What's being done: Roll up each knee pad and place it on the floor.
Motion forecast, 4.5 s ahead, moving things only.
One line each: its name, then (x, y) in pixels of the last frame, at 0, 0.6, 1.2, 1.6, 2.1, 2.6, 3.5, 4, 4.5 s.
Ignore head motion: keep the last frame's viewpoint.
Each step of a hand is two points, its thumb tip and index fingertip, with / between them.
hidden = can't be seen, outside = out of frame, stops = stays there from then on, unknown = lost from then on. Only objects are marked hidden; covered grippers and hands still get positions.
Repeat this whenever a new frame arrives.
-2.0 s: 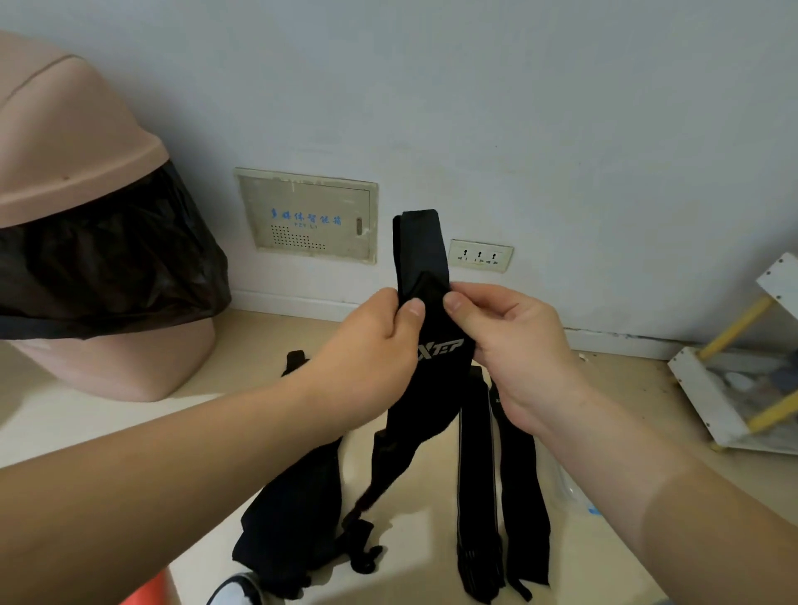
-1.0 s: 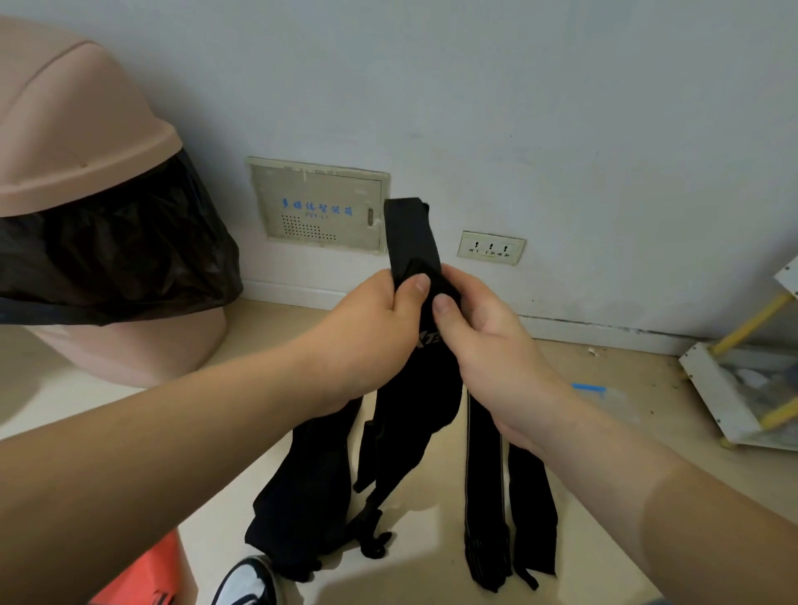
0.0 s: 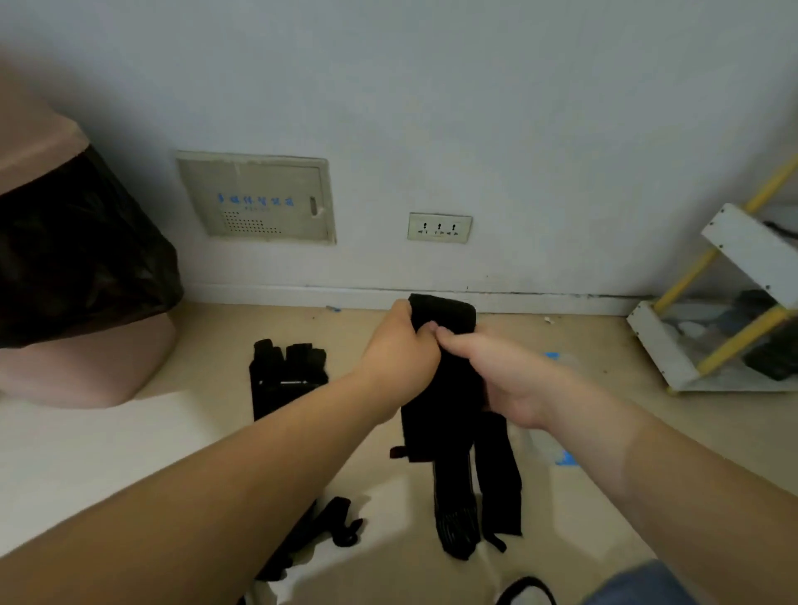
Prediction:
black XTEP wraps: (439, 399) (382, 470) (413, 430) (413, 454) (395, 450) (412, 458) (404, 464) (417, 437) (414, 429)
left hand: (428, 320)/(432, 317) (390, 416)/(388, 421) (409, 445)/(405, 441) (409, 500)/(399, 488) (389, 488)/(385, 496) (394, 470)/(395, 480) (321, 425)/(325, 419) (412, 386)/(398, 389) (411, 377)/(411, 379)
right hand: (428, 328)/(422, 339) (396, 405)/(399, 395) (414, 382)/(443, 367) (402, 428)/(405, 405) (401, 415)/(408, 392) (412, 412)/(423, 389) (383, 399)/(400, 378) (445, 409)/(441, 391) (434, 411)/(447, 391)

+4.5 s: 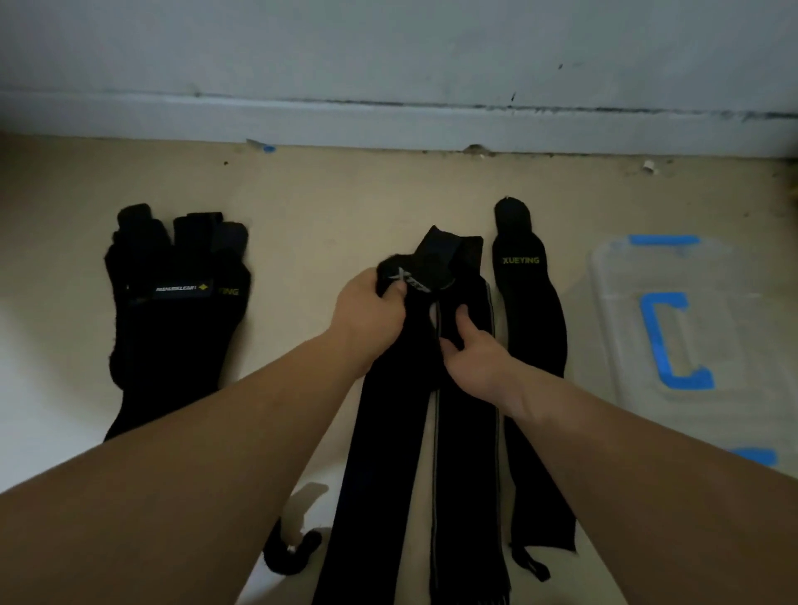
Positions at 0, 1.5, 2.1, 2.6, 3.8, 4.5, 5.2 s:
black XTEP wraps: (397, 387) (419, 385) stops
black MANUEKLEAR wraps: (172, 362) (172, 362) (182, 378) (210, 375) (265, 336) (170, 349) hidden
left hand: (396, 283)/(396, 283) (183, 303)/(197, 286) (145, 352)/(124, 336) (158, 389)/(160, 380) (216, 364)/(222, 320) (7, 245)/(104, 306) unknown
right hand: (436, 338)/(462, 300) (286, 296)/(301, 305) (209, 331)/(220, 339) (185, 289)/(205, 310) (217, 276)/(221, 288) (155, 192)/(159, 210) unknown

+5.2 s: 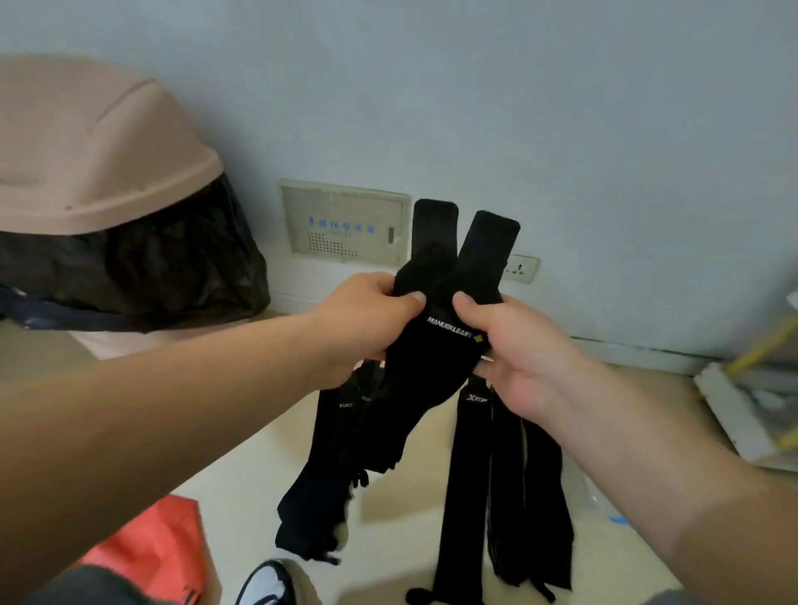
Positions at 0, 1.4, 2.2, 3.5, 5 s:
black MANUEKLEAR wraps: (424, 368) (462, 408) (469, 404) (449, 426) (437, 357)
left hand: (422, 295)/(429, 302) (441, 335)/(455, 344) (442, 335)/(469, 348) (443, 318)/(450, 335) (407, 279)/(403, 286)
right hand: (452, 298)/(449, 295) (480, 334)/(483, 319) (484, 322)/(487, 323) (473, 332)/(456, 304) (448, 320)/(462, 351)

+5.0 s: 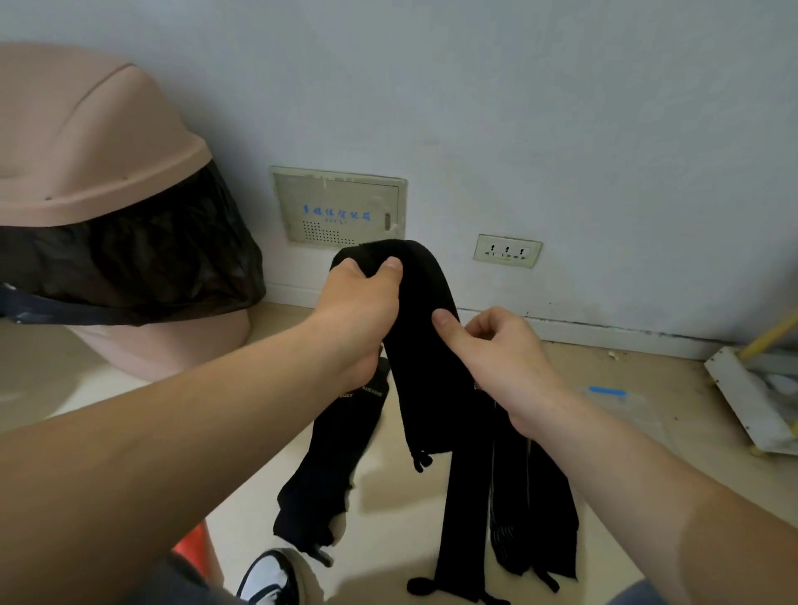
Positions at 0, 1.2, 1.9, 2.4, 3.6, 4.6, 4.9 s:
black MANUEKLEAR wraps: (426, 343) (473, 421) (359, 381) (395, 382) (423, 473) stops
black XUEYING wraps: (334, 455) (334, 455) (334, 455) (334, 455) (329, 396) stops
left hand: (394, 262)/(391, 270) (477, 435)/(471, 416) (402, 491)/(397, 489) (416, 493)/(403, 477) (340, 471)/(328, 451) (342, 441)/(349, 444) (343, 436)/(357, 437)
right hand: (437, 304)/(454, 337) (495, 315)/(485, 314) (425, 396)/(423, 364) (427, 419)/(434, 399) (377, 465)/(380, 458) (365, 420)/(367, 438) (355, 421)/(362, 429)

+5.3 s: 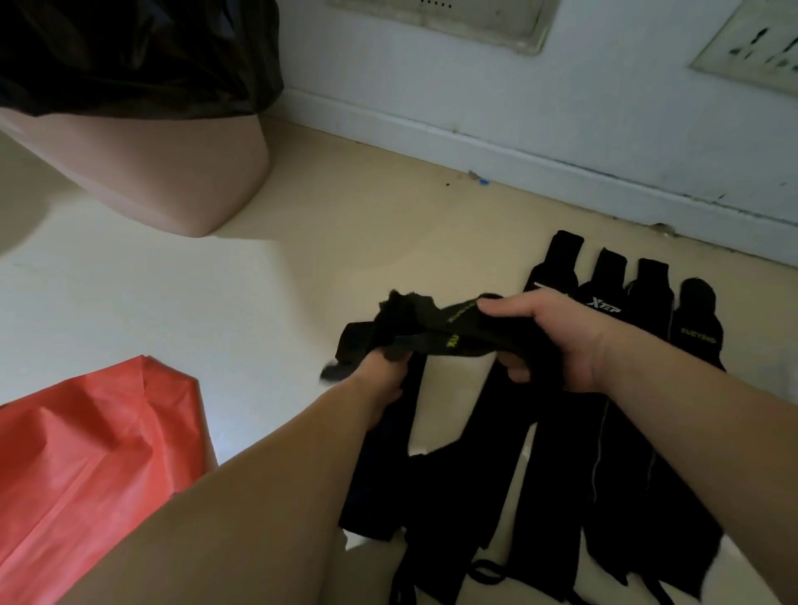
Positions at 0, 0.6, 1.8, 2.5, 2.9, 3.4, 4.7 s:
black XUEYING wraps: (468, 331) (530, 383) outside outside outside outside (594, 390)
dark wraps with white lettering: (384, 437) outside stops
left hand: (413, 345)/(413, 346) (475, 252)/(481, 347) unknown
right hand: (478, 312)/(483, 333) (584, 250)/(531, 297) unknown

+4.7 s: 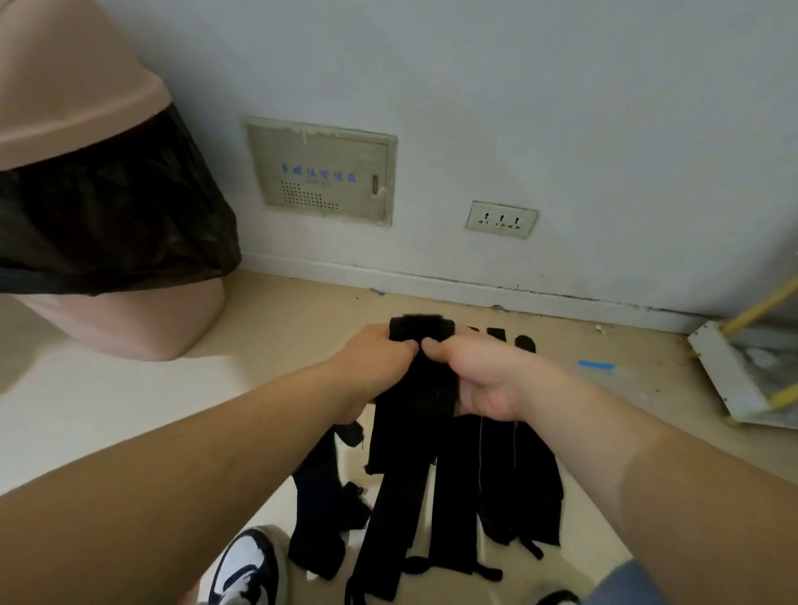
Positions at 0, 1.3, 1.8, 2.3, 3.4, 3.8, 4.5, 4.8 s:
black XUEYING wraps: (414, 387) (378, 400) stops
dark wraps with white lettering: (320, 499) (315, 466) (324, 465) (321, 463) (514, 373) (468, 393) (463, 336) (453, 355)
left hand: (415, 343)/(422, 345) (290, 455)/(287, 448) (318, 439)/(308, 444) (320, 424)/(315, 425) (410, 280)/(425, 342) (444, 344)/(456, 326) (432, 302)/(450, 315) (421, 314)/(440, 332)
right hand: (424, 345)/(420, 341) (364, 452)/(365, 434) (354, 443)/(354, 430) (358, 453)/(360, 433) (468, 344)/(448, 318) (462, 319)/(443, 314) (467, 310)/(471, 312) (465, 316)/(454, 317)

